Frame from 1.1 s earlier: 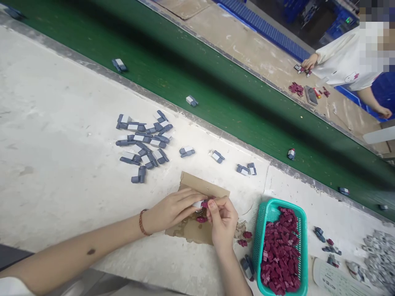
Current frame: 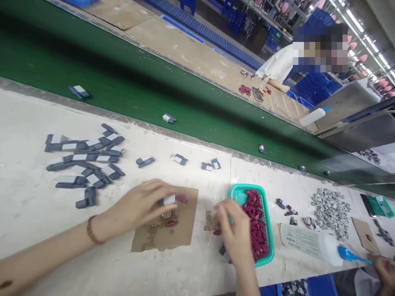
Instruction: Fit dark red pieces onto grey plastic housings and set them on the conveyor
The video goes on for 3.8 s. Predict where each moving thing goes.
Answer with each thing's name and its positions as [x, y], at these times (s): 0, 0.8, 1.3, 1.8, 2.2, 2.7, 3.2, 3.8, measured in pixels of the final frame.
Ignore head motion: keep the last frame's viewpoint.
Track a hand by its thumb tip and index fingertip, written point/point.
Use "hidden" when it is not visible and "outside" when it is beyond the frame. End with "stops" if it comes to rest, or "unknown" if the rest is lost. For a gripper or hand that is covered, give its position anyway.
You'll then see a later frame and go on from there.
grey plastic housing with white panel: [169, 200] [210, 126] stops
dark red plastic piece: [180, 199] [216, 128] stops
grey plastic housing with white panel: [169, 119] [187, 127] [163, 162] [127, 191] [125, 194] [134, 199] [135, 206] [140, 209]
dark red plastic piece: hidden [243, 199] [192, 210] [162, 212] [167, 209] [172, 205] [163, 208] [164, 211]
left hand: [174, 205]/[178, 198] [187, 131]/[190, 130] [171, 158]/[170, 163] [151, 193]/[156, 192] [149, 194]/[157, 185] [155, 204]/[165, 199] [155, 212]/[167, 207] [158, 214]/[166, 211]
right hand: [220, 205]/[212, 215] [244, 198]/[240, 190] [194, 202]/[194, 200] [165, 204]/[169, 218] [161, 205]/[163, 218] [176, 196]/[182, 208] [167, 199]/[172, 213] [169, 204]/[165, 219]

